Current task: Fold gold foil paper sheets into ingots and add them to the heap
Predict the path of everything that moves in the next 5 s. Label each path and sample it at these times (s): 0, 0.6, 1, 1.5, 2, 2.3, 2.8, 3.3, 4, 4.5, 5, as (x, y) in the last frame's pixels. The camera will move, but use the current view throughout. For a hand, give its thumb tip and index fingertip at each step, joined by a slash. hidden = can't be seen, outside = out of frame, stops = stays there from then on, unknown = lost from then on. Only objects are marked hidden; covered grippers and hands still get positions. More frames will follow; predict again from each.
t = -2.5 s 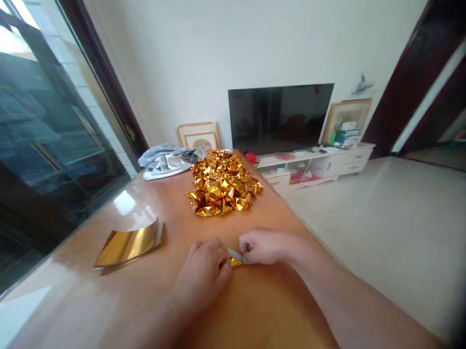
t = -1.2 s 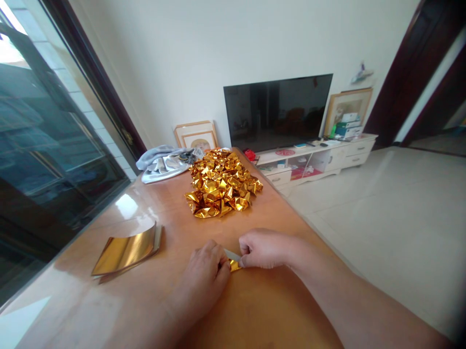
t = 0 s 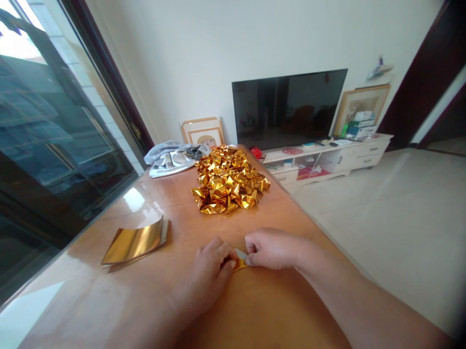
folded gold foil sheet: (240, 260) (241, 264) (239, 269) (239, 263) (236, 262) (235, 263) (231, 263) stops
left hand: (232, 261)/(237, 266) (229, 271)/(241, 272) (232, 275)/(239, 270) (230, 270)/(239, 267) (227, 269)/(239, 268) (223, 269)/(241, 271) (222, 270)/(240, 274) (227, 270)/(239, 275) stops

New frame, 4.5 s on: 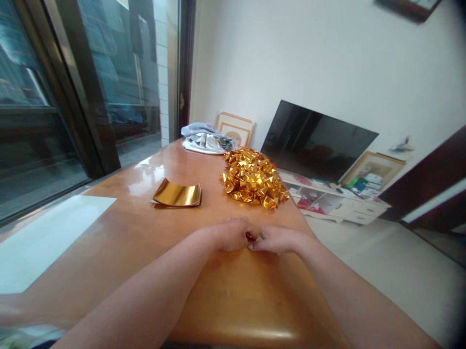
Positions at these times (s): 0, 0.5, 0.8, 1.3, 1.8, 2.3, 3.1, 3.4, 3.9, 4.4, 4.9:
left hand: (247, 244)/(257, 247) (247, 244)/(257, 246) (246, 243)/(257, 246) (247, 244)/(257, 247) (248, 244)/(256, 248) (246, 244)/(257, 248) (244, 243)/(260, 245) (251, 241)/(256, 244) (250, 238)/(254, 244) (246, 237)/(254, 226) (247, 237)/(255, 227)
right hand: (253, 250)/(258, 249) (253, 250)/(256, 250) (253, 250)/(257, 250) (253, 250)/(254, 249) (255, 251)/(260, 249) (257, 249)/(270, 248) (266, 249)/(271, 249) (269, 249)/(271, 247) (270, 236)/(269, 239) (258, 239)/(264, 239) (255, 239)/(261, 240)

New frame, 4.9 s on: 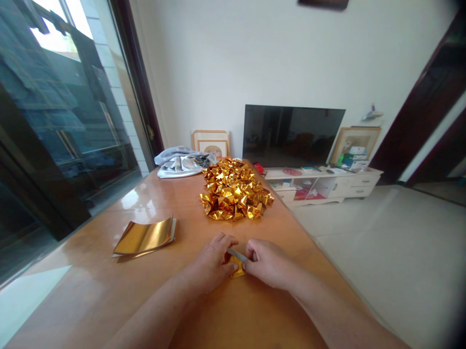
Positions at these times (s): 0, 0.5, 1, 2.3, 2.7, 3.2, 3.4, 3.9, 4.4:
folded gold foil sheet: (237, 264) (236, 266) (237, 266) (240, 267) (235, 265) (235, 262) (237, 246) (238, 249) (239, 251)
left hand: (233, 266)/(240, 249) (232, 265)/(235, 260) (234, 266)/(230, 262) (228, 261)/(236, 259) (229, 261)/(234, 256) (226, 255)/(228, 256) (229, 246)/(227, 247) (237, 247)/(232, 247) (238, 251)/(233, 250)
right hand: (242, 264)/(250, 262) (248, 266)/(248, 266) (251, 268)/(250, 270) (254, 259)/(251, 262) (243, 263)/(248, 264) (244, 264)/(247, 259) (241, 253)/(242, 246) (237, 250)/(237, 250) (237, 252)/(239, 250)

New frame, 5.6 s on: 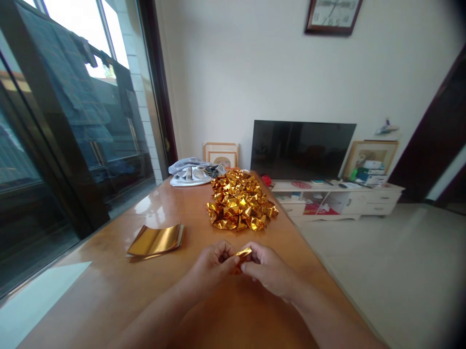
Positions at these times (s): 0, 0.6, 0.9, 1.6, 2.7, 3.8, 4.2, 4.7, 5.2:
left hand: (241, 258)/(234, 263) (241, 258)/(240, 268) (239, 259)/(241, 269) (240, 259)/(240, 269) (234, 257)/(235, 257) (232, 251)/(232, 259) (231, 249)/(233, 257) (231, 250)/(233, 254) (225, 243)/(233, 253)
right hand: (240, 266)/(242, 262) (244, 252)/(246, 259) (247, 250)/(248, 259) stops

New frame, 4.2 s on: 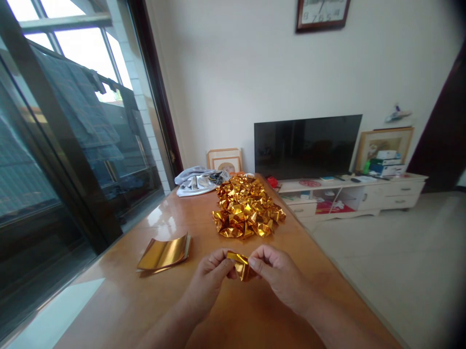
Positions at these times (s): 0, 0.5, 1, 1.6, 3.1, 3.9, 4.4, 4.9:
folded gold foil sheet: (242, 267) (242, 266) (242, 264) (243, 267) (243, 273) (243, 276) (245, 282) (244, 280)
left hand: (237, 260)/(240, 268) (237, 261)/(240, 265) (230, 254)/(239, 264) (236, 256)/(235, 271) (242, 266)/(239, 272) (241, 268)/(238, 274) (245, 272)/(242, 277) (238, 260)/(237, 279)
right hand: (250, 259)/(252, 268) (250, 259)/(251, 269) (252, 258)/(252, 266) (251, 259)/(253, 269) (249, 264)/(250, 272) (248, 269)/(250, 277) (249, 273)/(250, 281) (252, 271)/(254, 278)

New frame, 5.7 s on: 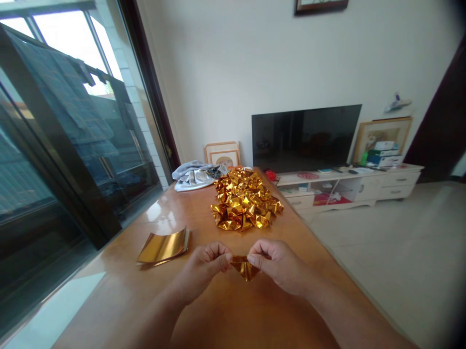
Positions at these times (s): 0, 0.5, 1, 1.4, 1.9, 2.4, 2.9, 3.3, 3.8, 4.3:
folded gold foil sheet: (245, 268) (241, 257) (237, 256) (240, 261) (253, 279) (248, 274) (239, 262) (240, 264) (240, 271) (239, 274)
left hand: (233, 254)/(231, 265) (240, 252)/(241, 258) (237, 249)/(237, 255) (249, 260)/(249, 270) (259, 274)/(255, 286) (253, 268)/(253, 281) (245, 258)/(243, 272) (244, 259)/(241, 270) (245, 263)/(240, 269) (236, 260)/(234, 273)
right hand: (249, 257)/(252, 265) (247, 251)/(248, 260) (246, 255)/(246, 263) (247, 259)/(251, 259) (247, 267)/(252, 271) (249, 260)/(254, 267) (244, 266)/(253, 273) (245, 267)/(253, 275) (244, 273)/(253, 279) (243, 274)/(252, 280)

